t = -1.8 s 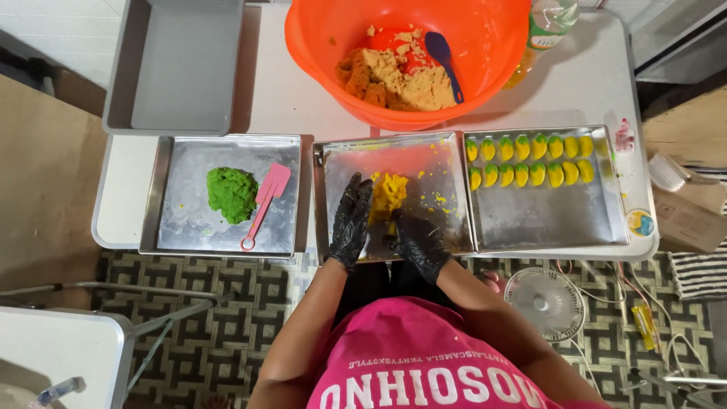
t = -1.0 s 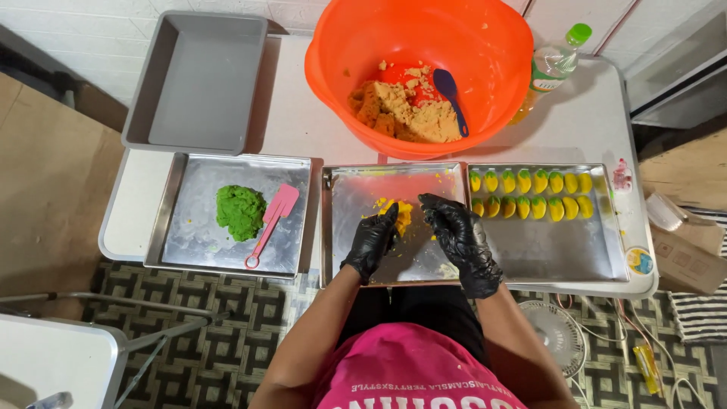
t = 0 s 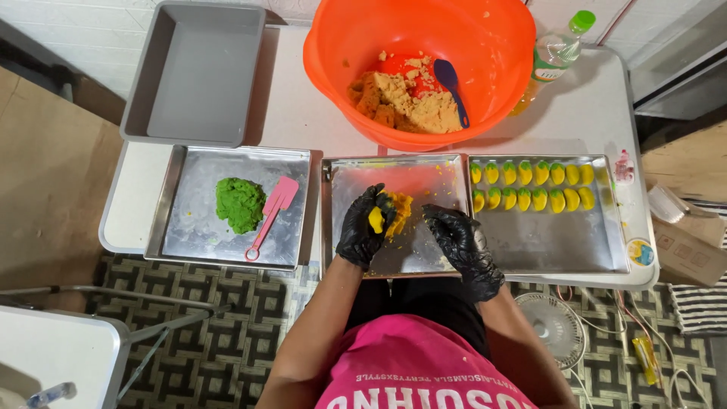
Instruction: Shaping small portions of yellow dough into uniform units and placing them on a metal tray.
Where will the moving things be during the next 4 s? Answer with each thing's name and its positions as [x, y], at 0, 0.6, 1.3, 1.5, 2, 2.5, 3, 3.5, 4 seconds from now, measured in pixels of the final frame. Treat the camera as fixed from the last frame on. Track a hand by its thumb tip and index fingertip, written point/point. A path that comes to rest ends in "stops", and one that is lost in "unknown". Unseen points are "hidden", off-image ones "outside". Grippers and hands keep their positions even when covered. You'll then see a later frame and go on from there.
oblong yellow dough piece: [376, 219] [378, 212] [360, 213] [365, 214] [367, 217] [366, 216] [365, 214] [360, 216] [355, 217]
left hand: [368, 189]/[381, 188] [367, 192]/[376, 201] [363, 183]/[386, 191] [355, 189]/[372, 199] [365, 199]/[372, 189] [352, 185]/[368, 211] [360, 193]/[365, 188] [361, 180]/[384, 199] [351, 192]/[354, 189]
right hand: [427, 221]/[427, 212] [418, 227]/[415, 215] [415, 226]/[413, 213] [418, 226]/[417, 213] [424, 225]/[423, 213] [419, 232]/[417, 220] [431, 237]/[430, 226] stops

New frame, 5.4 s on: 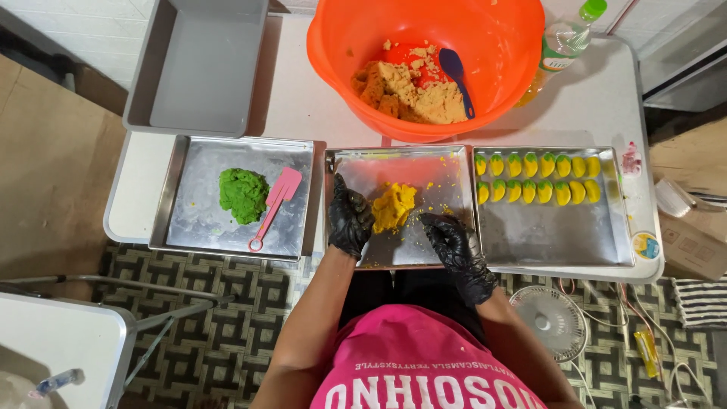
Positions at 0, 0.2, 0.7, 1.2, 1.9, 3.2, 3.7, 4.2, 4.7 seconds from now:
oblong yellow dough piece: hidden [370, 198] [363, 202] [356, 204] [380, 210] [381, 214] [369, 214] [380, 218] [388, 210]
left hand: [350, 174]/[369, 181] [352, 175]/[371, 175] [347, 180]/[362, 179] [341, 180]/[354, 177] [368, 180]/[386, 185] [372, 186]/[384, 179] [354, 184]/[374, 188] [371, 189]/[395, 188] [367, 191]/[392, 181]
right hand: [428, 229]/[424, 216] [429, 229]/[430, 215] [432, 230]/[429, 217] [429, 227]/[426, 215] [403, 225]/[417, 192] [387, 228]/[410, 182] [386, 223]/[402, 191] [394, 214]/[408, 173] [398, 207]/[416, 174]

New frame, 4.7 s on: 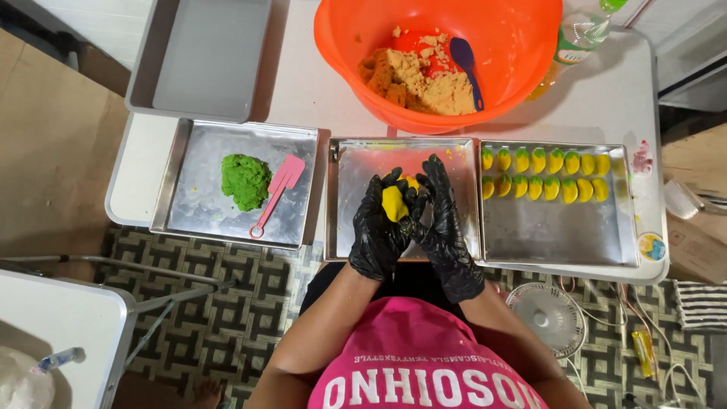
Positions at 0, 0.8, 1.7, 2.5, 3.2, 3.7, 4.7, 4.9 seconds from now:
oblong yellow dough piece: [393, 203] [396, 215] [368, 202] [360, 195] [369, 199] [382, 180] [398, 189] [409, 195]
left hand: [373, 182]/[399, 173] [389, 186]/[411, 188] [359, 177]/[379, 191] [350, 171]/[363, 189] [356, 175]/[366, 172] [365, 167]/[377, 164] [384, 178]/[392, 171] [397, 183]/[398, 174]
right hand: [405, 201]/[424, 167] [407, 234]/[448, 167] [439, 207]/[449, 169] [444, 212]/[447, 186] [440, 214]/[443, 190] [437, 214]/[438, 191] [410, 209]/[416, 181] [407, 204]/[411, 180]

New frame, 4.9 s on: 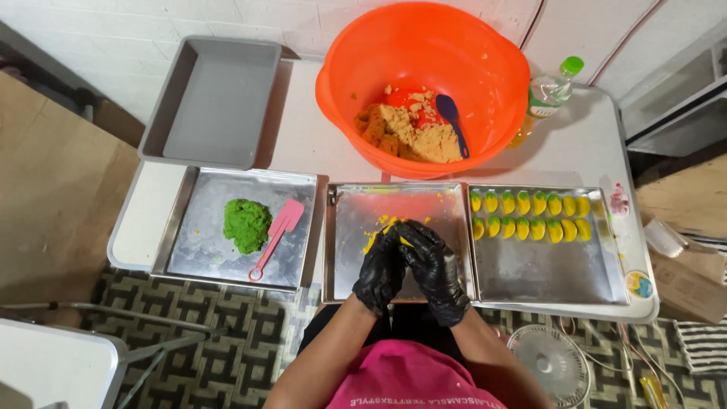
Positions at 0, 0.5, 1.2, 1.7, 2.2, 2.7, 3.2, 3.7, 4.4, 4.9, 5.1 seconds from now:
oblong yellow dough piece: [403, 240] [399, 258] [384, 249] [377, 246] [393, 252] [391, 255] [415, 247] [410, 255] [425, 242] hidden hidden
left hand: [392, 228]/[392, 220] [403, 254]/[396, 241] [389, 255]/[386, 237] [380, 250]/[375, 231] [393, 249]/[393, 238] [393, 253]/[393, 239] [422, 255]/[413, 226] [421, 262]/[413, 242] [374, 238]/[369, 216] [355, 215]/[370, 232] [357, 215]/[376, 234]
right hand: [402, 248]/[404, 226] [397, 265]/[404, 239] [422, 257]/[438, 232] [438, 250]/[451, 231] [424, 264]/[460, 238] [424, 264]/[453, 234] [417, 267]/[429, 231] [414, 261]/[419, 246] [426, 246]/[430, 228] [415, 253]/[419, 223] [418, 246]/[424, 219]

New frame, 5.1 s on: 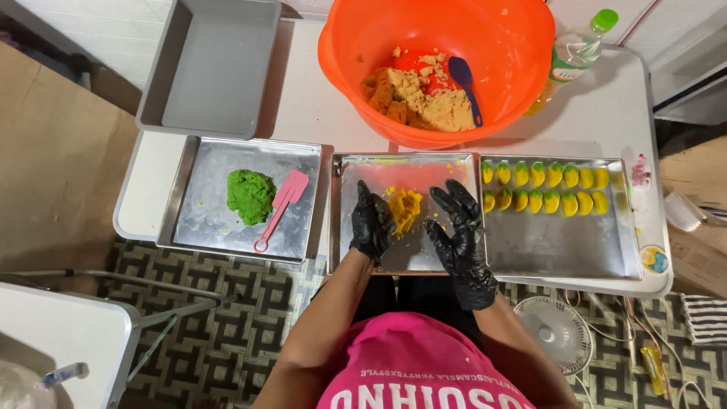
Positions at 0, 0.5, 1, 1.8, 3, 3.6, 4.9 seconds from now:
left hand: [363, 188]/[383, 207] [429, 219]/[435, 201] [393, 193]/[418, 196] [387, 189]/[417, 190] [396, 197]/[418, 196] [376, 186]/[413, 188] [411, 211]/[423, 202]
right hand: [427, 220]/[434, 192] [410, 192]/[421, 154] [394, 187]/[400, 155] [383, 223]/[387, 188] [409, 251]/[421, 202] [420, 232]/[412, 212] [445, 239]/[444, 220]

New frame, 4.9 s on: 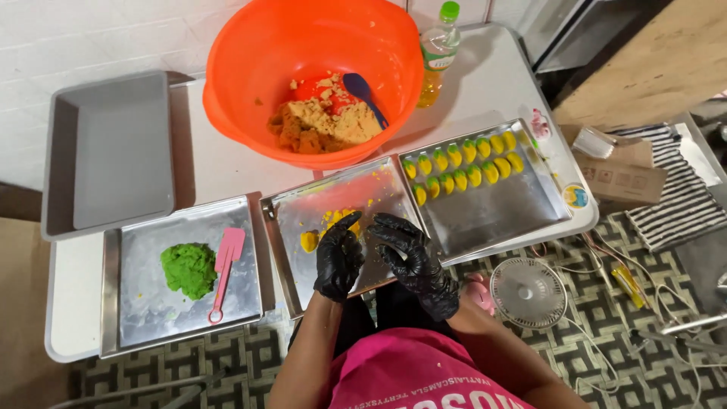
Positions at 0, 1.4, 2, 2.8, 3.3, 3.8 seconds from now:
left hand: [346, 226]/[356, 213] [361, 225]/[357, 203] [325, 215]/[353, 197] [342, 223]/[353, 220] [339, 224]/[359, 223] [332, 226]/[351, 220]
right hand: [378, 243]/[371, 226] [335, 230]/[327, 213] [349, 222]/[343, 200] [355, 273]/[345, 223] [342, 280]/[336, 231] [350, 282]/[335, 241]

